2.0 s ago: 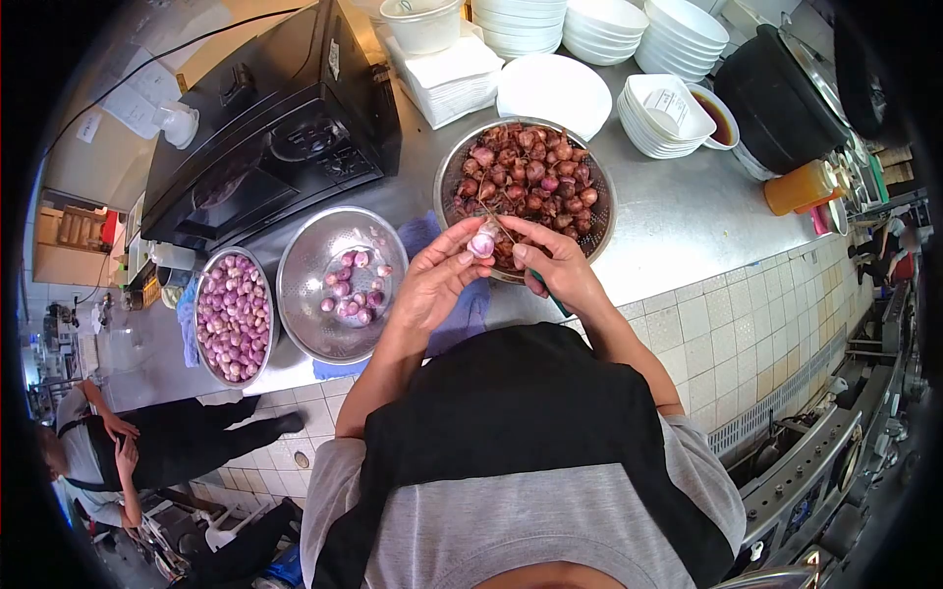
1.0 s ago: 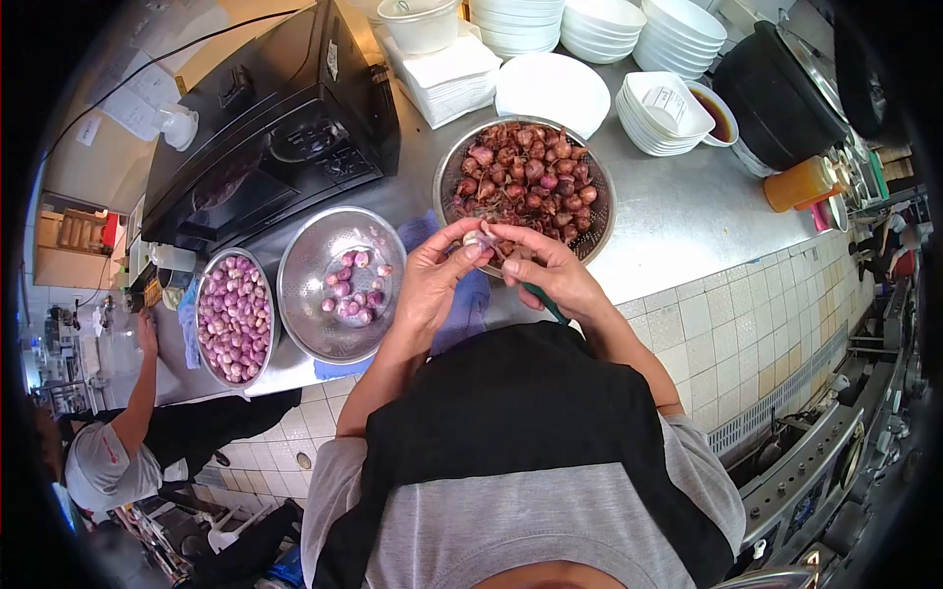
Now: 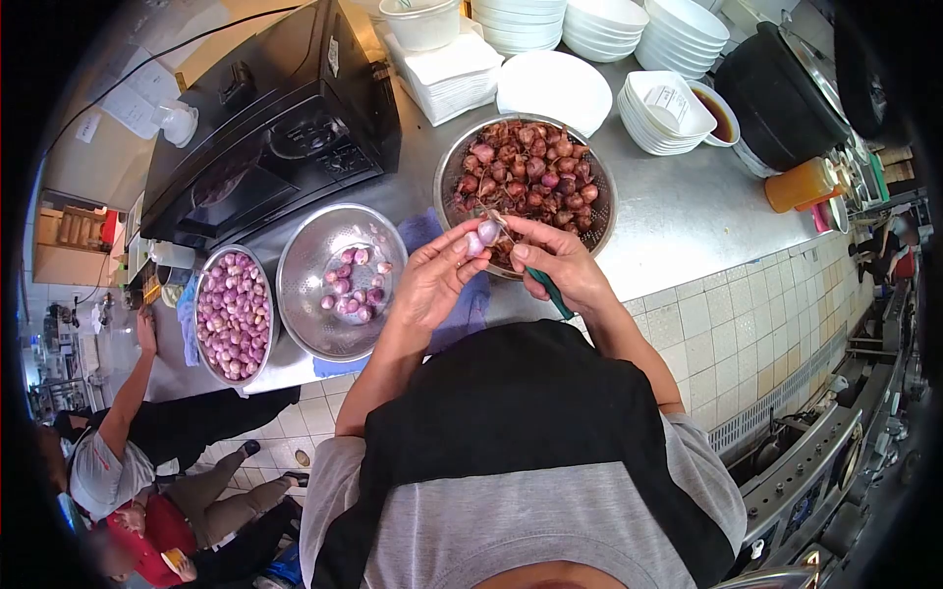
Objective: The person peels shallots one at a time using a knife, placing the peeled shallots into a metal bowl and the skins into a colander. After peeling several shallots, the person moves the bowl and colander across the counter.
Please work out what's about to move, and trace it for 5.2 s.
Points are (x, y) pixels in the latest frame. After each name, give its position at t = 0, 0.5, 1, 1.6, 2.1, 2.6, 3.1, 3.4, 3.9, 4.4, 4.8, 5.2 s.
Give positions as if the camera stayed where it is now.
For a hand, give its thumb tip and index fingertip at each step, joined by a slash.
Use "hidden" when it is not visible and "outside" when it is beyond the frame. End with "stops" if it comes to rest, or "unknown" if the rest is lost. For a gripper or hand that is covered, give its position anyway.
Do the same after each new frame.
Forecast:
green-handled paring knife: (532, 271) (534, 252) (543, 265) (531, 281) (526, 269) (516, 260) (523, 268) (533, 267) (539, 261) (510, 258) (510, 257) (545, 263)
small purple shallot: (483, 236) (370, 265) hidden hidden hidden hidden hidden hidden hidden hidden hidden hidden
small reddish-purple shallot: hidden hidden (487, 169) (483, 225) (487, 229) (486, 237) (492, 238) (491, 234) (487, 244) (485, 230) (480, 242) (492, 246)
left hand: (459, 244)/(476, 222) (376, 265)/(375, 248) (484, 194)/(488, 180) (487, 240)/(487, 210) (482, 240)/(481, 208) (489, 246)/(481, 223) (494, 248)/(487, 230) (484, 245)/(487, 219) (475, 242)/(485, 226) (474, 236)/(475, 224) (477, 240)/(476, 227) (479, 248)/(487, 232)
right hand: (517, 248)/(501, 223) (518, 246)/(511, 219) (530, 259)/(514, 229) (518, 259)/(506, 222) (517, 268)/(504, 227) (508, 260)/(501, 227) (512, 252)/(507, 232) (525, 247)/(511, 230) (526, 241)/(515, 220) (508, 268)/(502, 221) (509, 257)/(503, 222) (530, 244)/(522, 225)

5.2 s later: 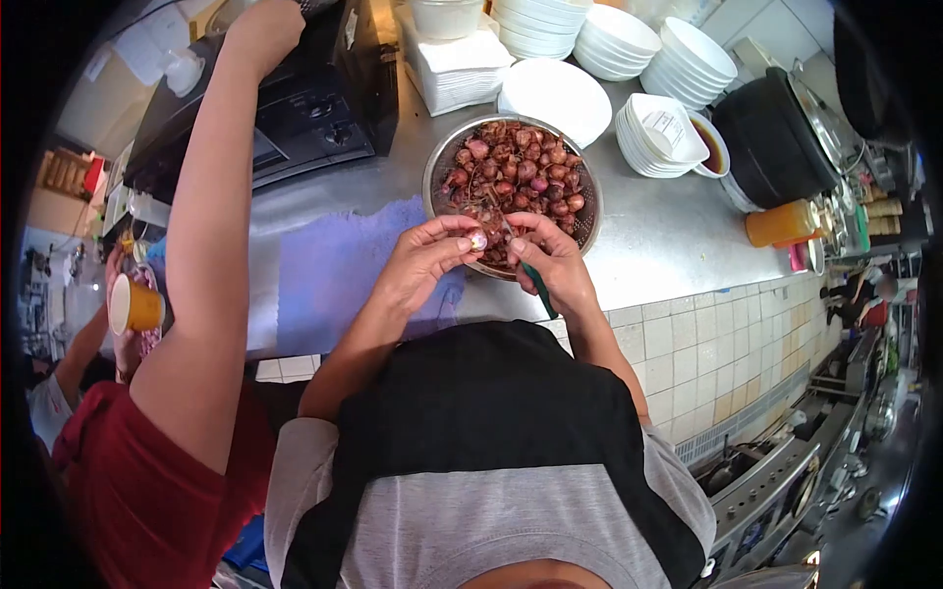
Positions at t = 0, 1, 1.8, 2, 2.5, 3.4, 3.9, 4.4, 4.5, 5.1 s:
green-handled paring knife: (526, 264) (529, 228) (497, 209) (498, 200) (496, 203) (513, 211) (504, 214) (515, 205) (517, 209) (496, 209)
steel colander of unpeeled shallots: (513, 196) (500, 187) (502, 160) stops
small reddish-purple shallot: (476, 240) (456, 186) (481, 176) (480, 176) (481, 175) (488, 166) (485, 167) (492, 180) (492, 179) (481, 181)
left hand: (464, 240)/(474, 225) (454, 193)/(457, 177) (473, 178)/(484, 167) (474, 177)/(484, 166) (476, 178)/(486, 167) (480, 163)/(490, 151) (484, 167)/(493, 156) (483, 180)/(495, 169) (482, 181)/(496, 169) (477, 184)/(490, 171)
right hand: (515, 243)/(508, 224) (527, 226)/(525, 207) (490, 210)/(497, 175) (493, 204)/(498, 169) (494, 205)/(499, 174) (507, 190)/(512, 164) (499, 195)/(506, 168) (513, 186)/(513, 177) (515, 188)/(517, 174) (495, 202)/(501, 168)

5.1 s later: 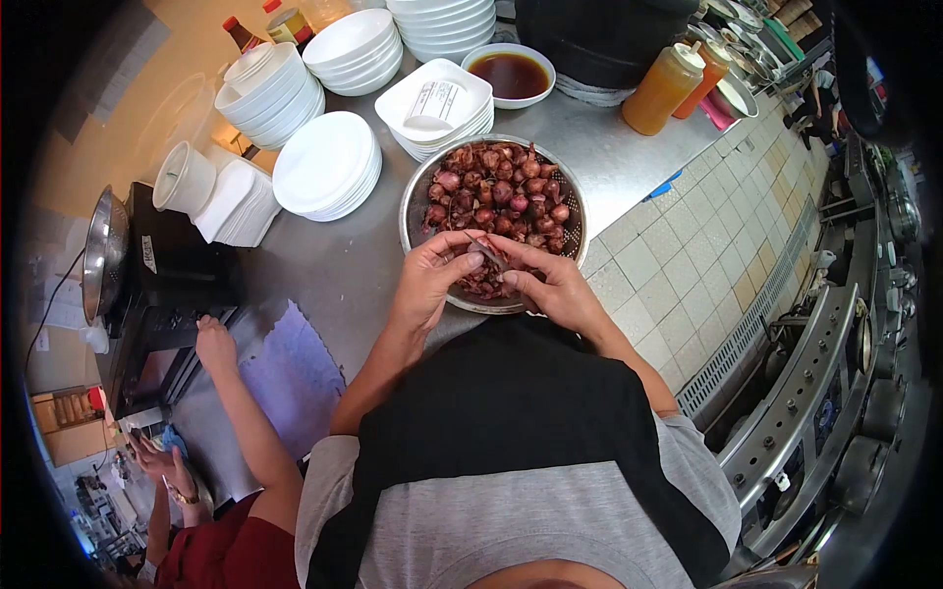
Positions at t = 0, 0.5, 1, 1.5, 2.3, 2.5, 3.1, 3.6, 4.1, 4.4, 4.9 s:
green-handled paring knife: (511, 280) (524, 287) (523, 290) (515, 300) (524, 292) (518, 294) (526, 301) (521, 290) (517, 297) (518, 299) (524, 290)
right hand: (506, 272)/(494, 232) (513, 272)/(496, 244) stops

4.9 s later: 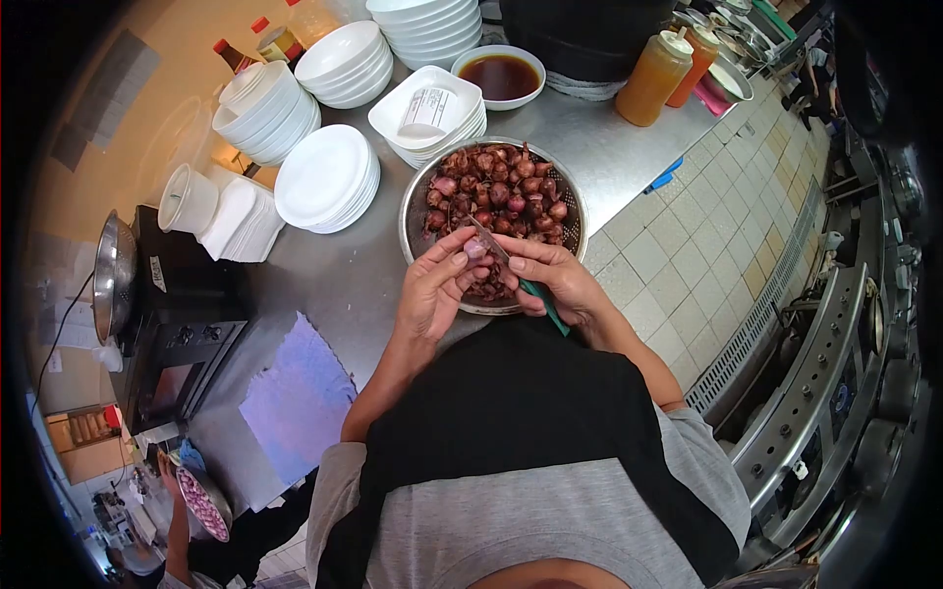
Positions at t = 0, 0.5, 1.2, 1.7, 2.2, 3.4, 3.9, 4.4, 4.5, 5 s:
green-handled paring knife: (522, 281) (546, 268) (521, 287) (523, 279) (510, 269) (529, 269) (500, 291) (510, 275) (526, 268) (531, 272)
small reddish-purple shallot: (474, 250) (469, 254) (474, 259) (482, 251) (468, 243) (476, 254) (453, 260) (422, 266) (333, 260) hidden
left hand: (463, 254)/(473, 232) (458, 259)/(466, 234) (475, 269)/(471, 244) (486, 260)/(480, 234) (476, 253)/(462, 217) (463, 257)/(472, 232) (457, 268)/(457, 244) (421, 270)/(420, 243) (338, 262)/(330, 242) (115, 282)/(94, 276)
right hand: (514, 265)/(490, 240) (531, 249)/(517, 221) (509, 276)/(489, 245) (517, 267)/(500, 234) (499, 264)/(485, 228) (518, 251)/(503, 227) (491, 286)/(475, 253) (495, 260)/(476, 231) (507, 256)/(491, 229) (502, 262)/(494, 245)

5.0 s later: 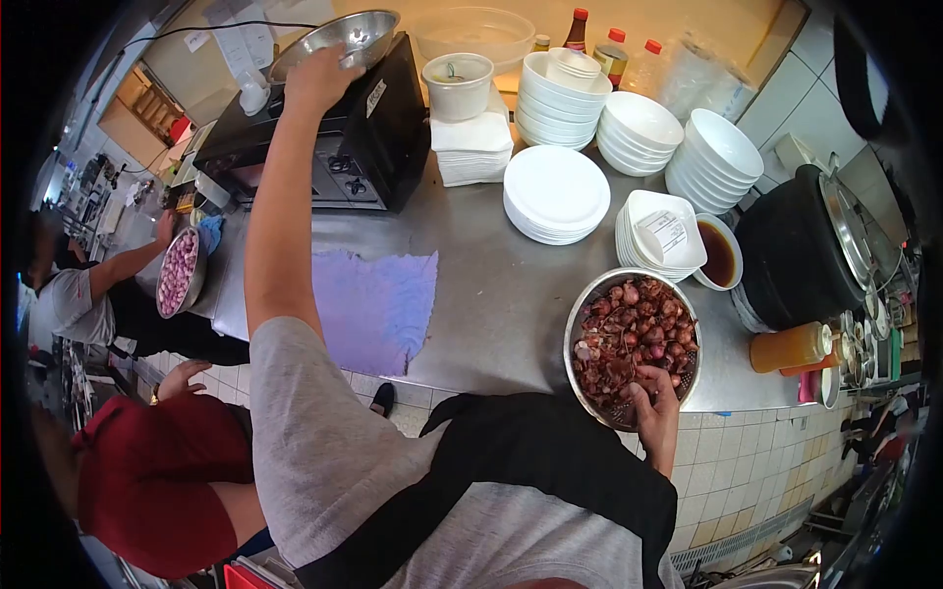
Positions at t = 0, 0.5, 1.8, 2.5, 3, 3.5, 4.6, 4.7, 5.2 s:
green-handled paring knife: (644, 408) (647, 382) (646, 420) (632, 397) (628, 405) stops
steel bowl with a few peeled shallots: (334, 49) (392, 107) (466, 256) stops
plump reddish shallot: hidden hidden (640, 342) (624, 356) (624, 359) (624, 361) (626, 372) (628, 372) (633, 368)
left hand: (353, 60)/(342, 32) (434, 164)/(436, 153) (631, 347)/(649, 338) (621, 360)/(633, 347) (621, 362)/(633, 356) (623, 365)/(633, 361) (625, 364)/(636, 368) (628, 363)/(641, 365) (631, 365)/(647, 352)
right hand: (635, 385)/(639, 370) (644, 377)/(646, 345) (645, 418)/(655, 396) (629, 399)/(647, 366) (626, 403)/(634, 372) (626, 402)/(637, 372) (631, 397)/(638, 368) (633, 394)/(640, 366) (642, 395)/(644, 362)

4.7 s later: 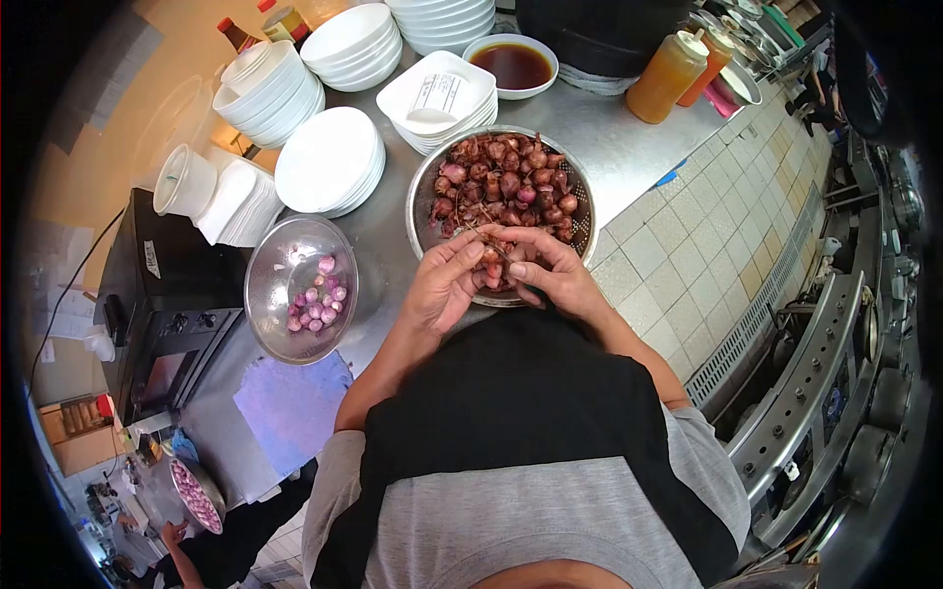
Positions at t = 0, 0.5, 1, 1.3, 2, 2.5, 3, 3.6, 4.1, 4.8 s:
green-handled paring knife: (523, 281) (523, 278) (525, 258) (525, 261) (494, 260) (511, 261) (504, 273) (519, 261) (517, 289) (517, 284)
plump reddish shallot: (488, 252) (487, 245) (491, 238) (487, 244) (462, 239) stops
left hand: (476, 246)/(496, 232) (478, 247)/(491, 216) (479, 249)/(486, 207) (477, 256)/(483, 220) (458, 249)/(456, 226) (448, 246)/(457, 223) (451, 247)/(464, 223) (454, 248)/(463, 217) (458, 248)/(461, 221) (455, 246)/(457, 229)
right hand: (512, 267)/(497, 235) (518, 261)/(497, 227) (529, 249)/(502, 214) (522, 255)/(503, 216) (494, 267)/(479, 226) (505, 246)/(484, 225) (494, 266)/(479, 229) (510, 248)/(492, 221) (498, 267)/(485, 227) (498, 263)/(484, 230)

